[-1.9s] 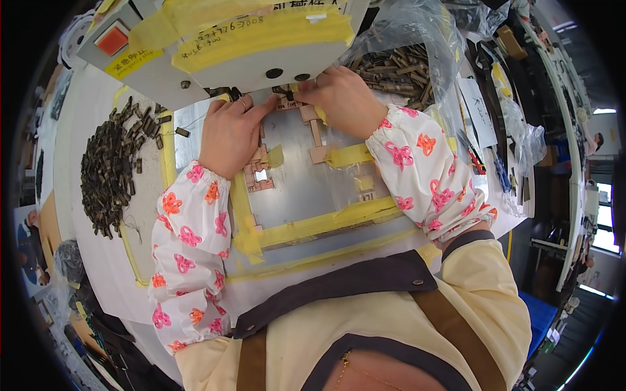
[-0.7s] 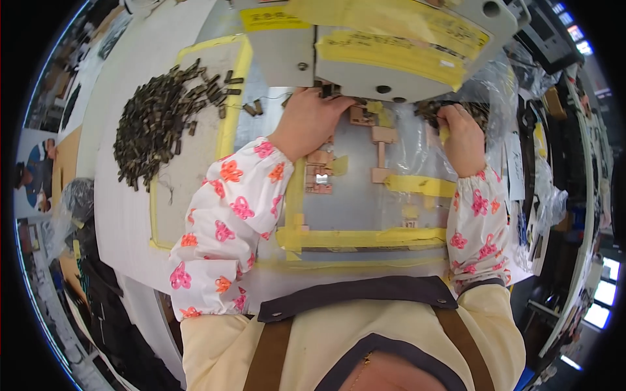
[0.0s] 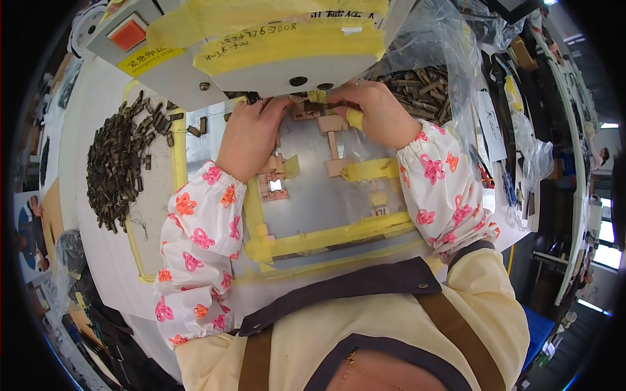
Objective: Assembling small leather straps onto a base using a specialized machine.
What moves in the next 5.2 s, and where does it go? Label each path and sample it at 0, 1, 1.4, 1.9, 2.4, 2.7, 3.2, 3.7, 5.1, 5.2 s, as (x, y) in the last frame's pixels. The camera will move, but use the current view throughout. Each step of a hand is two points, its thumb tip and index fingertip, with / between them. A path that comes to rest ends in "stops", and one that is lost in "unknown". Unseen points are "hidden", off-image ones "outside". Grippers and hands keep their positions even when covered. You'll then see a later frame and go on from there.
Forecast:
small dark olive leather strap: (314, 106) (310, 104) (308, 105) (307, 105) (305, 99) (304, 97) (302, 98) hidden hidden hidden
left hand: (277, 115)/(286, 104) (277, 122)/(302, 108) (272, 123)/(291, 110) (272, 124)/(291, 106) (269, 120)/(290, 101) (266, 119)/(288, 101) (264, 118)/(285, 100) (226, 104)/(226, 98) (281, 105)/(285, 99) (279, 104)/(284, 98)
right hand: (341, 110)/(333, 101) (332, 106)/(321, 100) (333, 109)/(319, 105) (330, 110)/(318, 107) (330, 105)/(318, 103) (330, 101)/(315, 102) (327, 110)/(314, 106) (403, 94)/(401, 88) (334, 111)/(333, 112) (335, 111)/(332, 110)

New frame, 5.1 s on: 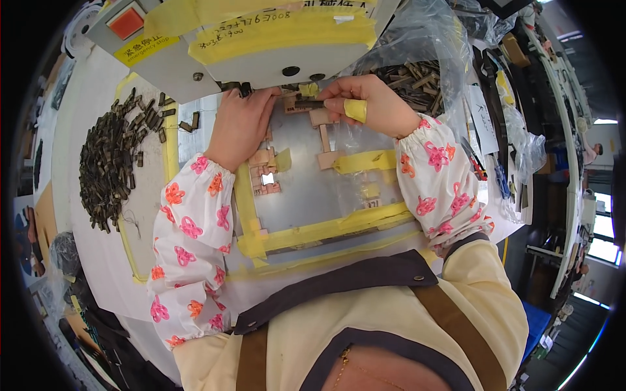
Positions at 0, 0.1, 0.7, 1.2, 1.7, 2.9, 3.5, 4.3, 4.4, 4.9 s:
small dark olive leather strap: (308, 104) (308, 104) (306, 101) (308, 98) (307, 98) (303, 100) (297, 92) (296, 93) (296, 93) hidden
left hand: (272, 99)/(276, 94) (270, 98)/(276, 92) (272, 109)/(285, 101) (273, 109)/(286, 102) (274, 110)/(297, 99) (275, 112)/(294, 100) (267, 106)/(285, 96) (267, 107)/(284, 98) (267, 105)/(282, 96) (225, 101)/(226, 96)
right hand: (325, 104)/(325, 105) (326, 104)/(323, 104) (329, 101)/(323, 92) (333, 99)/(325, 91) (324, 101)/(312, 91) (321, 102)/(310, 99) (324, 98)/(309, 96) (320, 101)/(308, 98) (322, 102)/(309, 95) (405, 86)/(403, 80)

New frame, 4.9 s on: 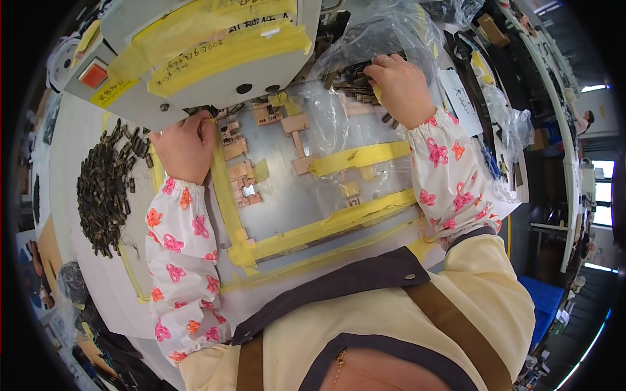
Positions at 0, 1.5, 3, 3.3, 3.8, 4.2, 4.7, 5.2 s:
left hand: (201, 123)/(202, 119) (256, 119)/(254, 117) (253, 124)/(268, 114) (250, 126)/(267, 114) (251, 126)/(268, 112) (249, 130)/(264, 118) (247, 130)/(263, 117) (249, 130)/(267, 112)
right hand: (374, 81)/(371, 75) (285, 119)/(280, 110) (287, 106)/(280, 98) (285, 112)/(277, 101) (288, 106)/(284, 96) (289, 114)/(282, 109) stops

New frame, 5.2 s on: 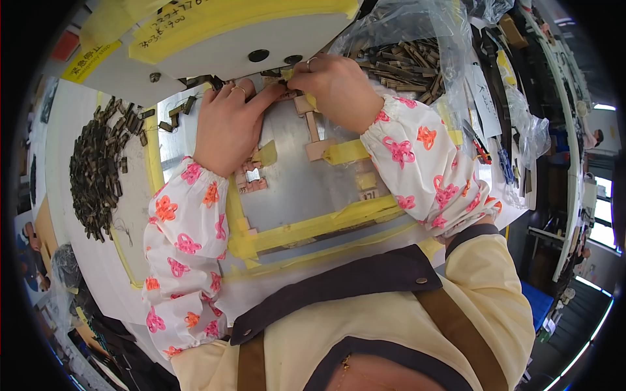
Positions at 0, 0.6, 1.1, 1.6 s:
left hand: (259, 105)/(280, 87) (246, 100)/(270, 83) (242, 102)/(266, 84) (235, 101)/(248, 84)
right hand: (308, 89)/(293, 84) (310, 81)/(294, 78) (311, 87)/(291, 81) (346, 77)/(340, 69)

